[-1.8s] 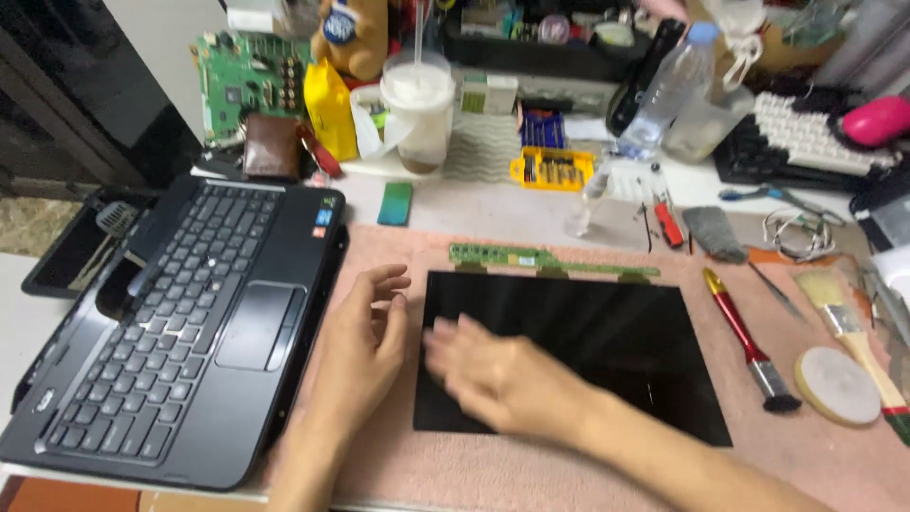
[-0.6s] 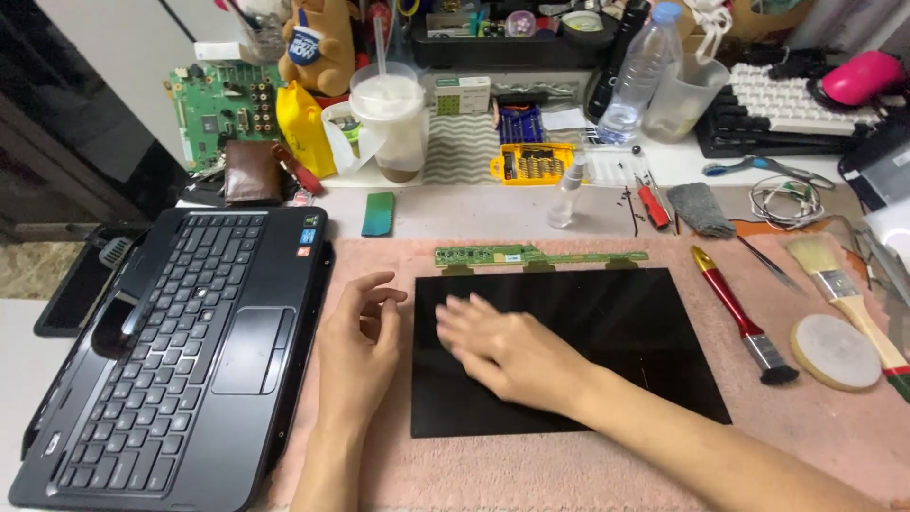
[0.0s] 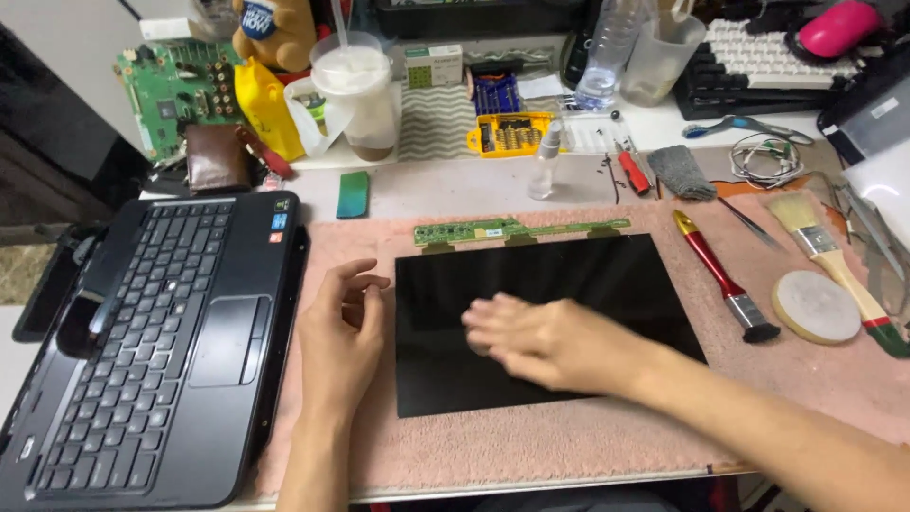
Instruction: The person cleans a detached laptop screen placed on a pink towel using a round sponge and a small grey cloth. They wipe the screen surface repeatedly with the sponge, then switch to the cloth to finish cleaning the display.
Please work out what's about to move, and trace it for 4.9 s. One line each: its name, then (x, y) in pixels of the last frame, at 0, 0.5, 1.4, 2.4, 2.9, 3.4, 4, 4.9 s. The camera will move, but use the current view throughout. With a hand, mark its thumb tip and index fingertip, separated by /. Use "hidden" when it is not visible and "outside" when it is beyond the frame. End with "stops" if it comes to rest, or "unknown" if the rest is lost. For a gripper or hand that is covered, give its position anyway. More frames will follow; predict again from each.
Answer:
round olive-brown sponge: hidden (487, 376) hidden hidden hidden hidden hidden (572, 386)
left hand: (372, 292)/(379, 265) (377, 293)/(381, 266) (398, 297)/(381, 268) stops
right hand: (491, 355)/(464, 342) (487, 389)/(458, 377) (502, 416)/(471, 399) (491, 362)/(462, 337) (487, 365)/(458, 338) (523, 359)/(494, 329) (577, 354)/(541, 330) (585, 415)/(542, 386)

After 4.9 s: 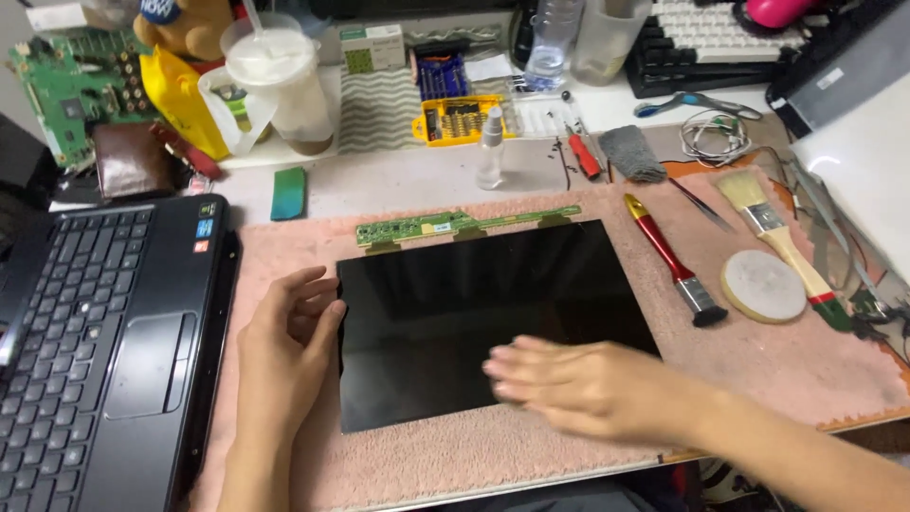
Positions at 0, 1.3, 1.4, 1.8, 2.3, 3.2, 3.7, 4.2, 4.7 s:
left hand: (338, 308)/(326, 274) (337, 309)/(323, 274) (337, 310)/(324, 275) (335, 309)/(320, 273) (334, 308)/(320, 273) (336, 311)/(322, 273) (343, 308)/(330, 274) (345, 308)/(337, 271) (287, 307)/(299, 264)
right hand: (534, 416)/(490, 389) (490, 298)/(465, 272) (512, 352)/(480, 321) (513, 307)/(487, 276) (531, 362)/(499, 331) (532, 290)/(510, 261) (578, 262)/(570, 228) (507, 279)/(504, 243) (340, 331)/(333, 282)

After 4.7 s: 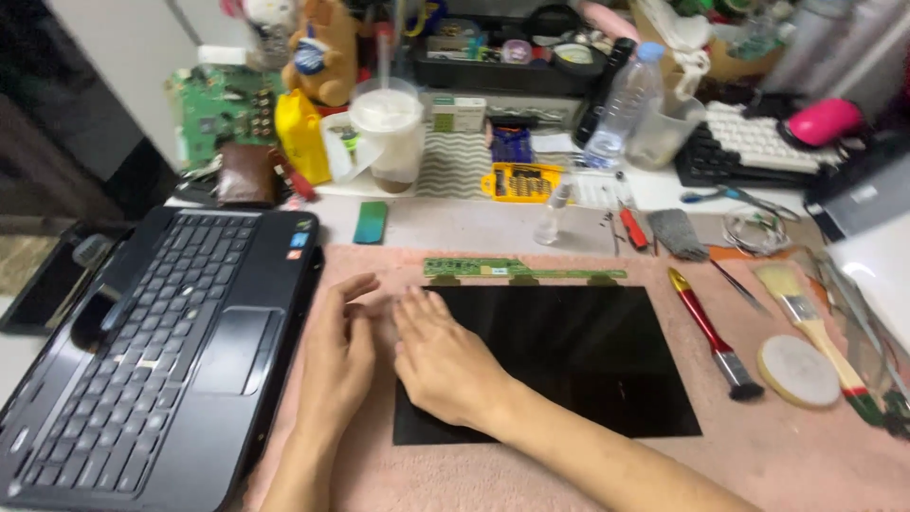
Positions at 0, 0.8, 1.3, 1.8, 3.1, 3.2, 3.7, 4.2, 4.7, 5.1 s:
round olive-brown sponge: hidden hidden hidden hidden hidden (443, 374) (511, 394) (634, 416) (396, 411) (391, 419)
left hand: (356, 318)/(373, 282) (352, 307)/(370, 276) (351, 295)/(388, 300) (343, 296)/(370, 288) (365, 296)/(381, 305) (365, 296)/(381, 306) (367, 312)/(364, 304) (380, 365)/(367, 360) (352, 351)/(365, 370) (339, 350)/(354, 361)
right hand: (395, 350)/(393, 305) (555, 343)/(541, 306) (469, 372)/(453, 327) (592, 373)/(576, 328) (480, 422)/(454, 371) (434, 428)/(411, 377) (517, 442)/(482, 395) (650, 470)/(608, 409) (397, 477)/(360, 428) (385, 475)/(383, 386)

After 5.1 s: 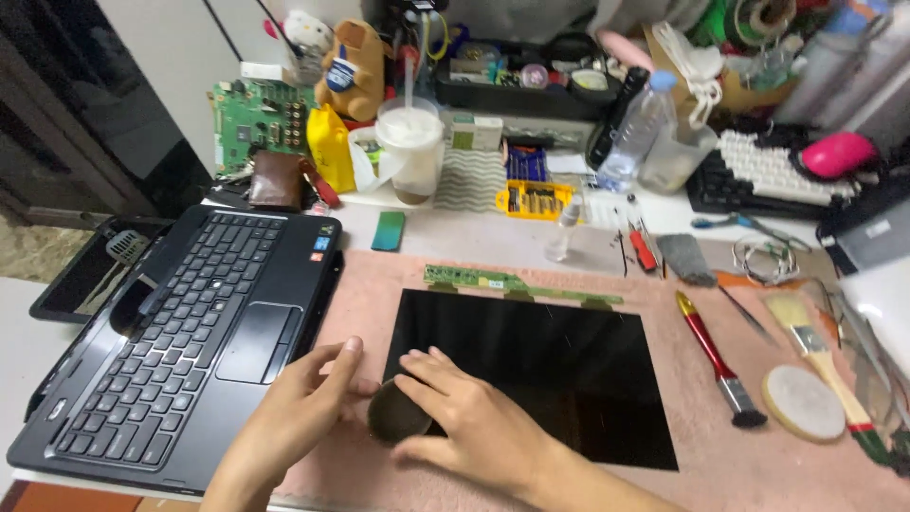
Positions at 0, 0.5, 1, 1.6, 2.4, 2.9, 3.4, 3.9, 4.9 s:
round olive-brown sponge: (400, 410) (445, 364) (476, 223) (466, 232) stops
small grey cloth: (685, 259) (685, 259) (685, 259) (685, 259) (689, 258) (587, 367) (551, 458) (563, 425) (443, 311)
left hand: (357, 340)/(368, 354) (350, 336)/(370, 367) (387, 361)/(385, 371) (368, 376)/(384, 371) (373, 392)/(383, 357) (473, 376)/(472, 348) (541, 449)/(528, 391) (542, 409)/(545, 396) (434, 355)/(399, 325)
right hand: (390, 460)/(394, 378) (455, 380)/(447, 340) (469, 230)/(472, 207) (589, 261)/(577, 242) (687, 254)/(691, 241) (608, 347)/(596, 300) (578, 428)/(560, 420) (570, 466)/(556, 373) (475, 315)/(431, 312)

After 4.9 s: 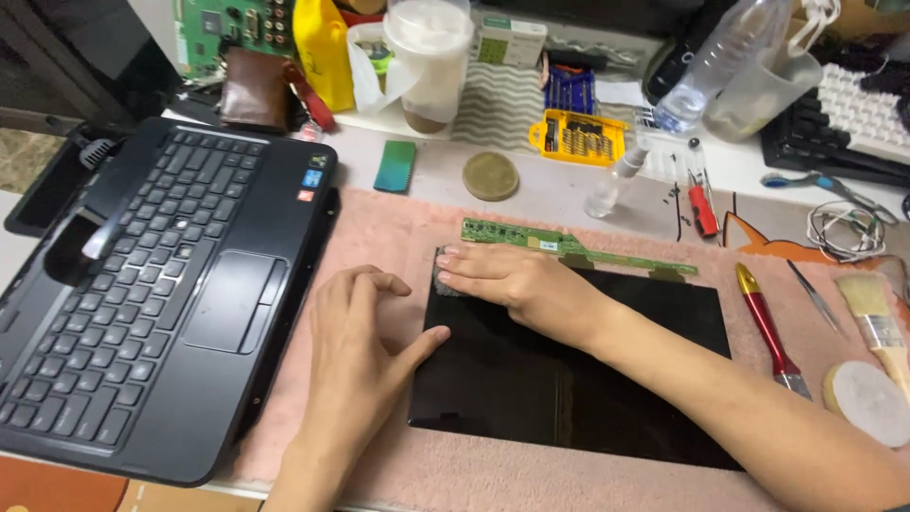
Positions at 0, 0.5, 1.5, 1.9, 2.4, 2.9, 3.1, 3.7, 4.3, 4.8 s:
small grey cloth: (455, 276) (618, 296) (587, 268) (487, 229) (476, 213) (488, 216) (497, 230) (521, 224) (546, 233) (556, 245)
left hand: (443, 332)/(402, 293) (431, 337)/(385, 292) (413, 299)/(417, 291) (543, 305)/(518, 295) (562, 303)/(515, 275) (560, 310)/(517, 264) (558, 312)/(517, 261) (552, 313)/(518, 258) (550, 315)/(519, 257) (552, 315)/(526, 258)
right hand: (493, 282)/(441, 278) (671, 328)/(602, 295) (573, 273)/(551, 247) (472, 246)/(467, 240) (462, 215)/(463, 210) (469, 221)/(466, 214) (475, 241)/(471, 234) (499, 236)/(496, 226) (560, 235)/(537, 221) (536, 248)/(543, 237)

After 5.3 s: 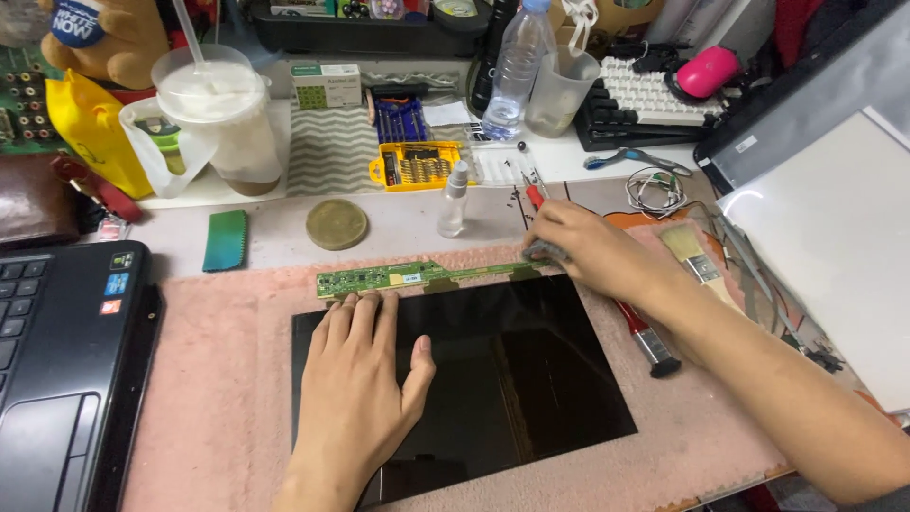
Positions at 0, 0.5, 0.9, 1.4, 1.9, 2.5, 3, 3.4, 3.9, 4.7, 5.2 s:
small grey cloth: (545, 252) (510, 261) (322, 317) outside (326, 335) (350, 317) outside (358, 317) (401, 432) (421, 371) (473, 477)
left hand: (425, 342)/(392, 293) (318, 342)/(326, 309) (245, 434)/(248, 419) (215, 435)/(227, 417) (209, 425)/(220, 411) (189, 431)/outside (200, 432)/outside (274, 439)/(272, 441) (296, 445)/(290, 402) (401, 498)/(304, 373) (402, 496)/(305, 372)
right hand: (555, 258)/(528, 248) (496, 264)/(487, 251) (362, 310)/(294, 313) outside (338, 329)/(300, 331) (374, 317)/(322, 315) (392, 511)/outside (394, 320)/(338, 312) (395, 421)/(372, 427) (439, 354)/(398, 365) (496, 469)/(448, 471)

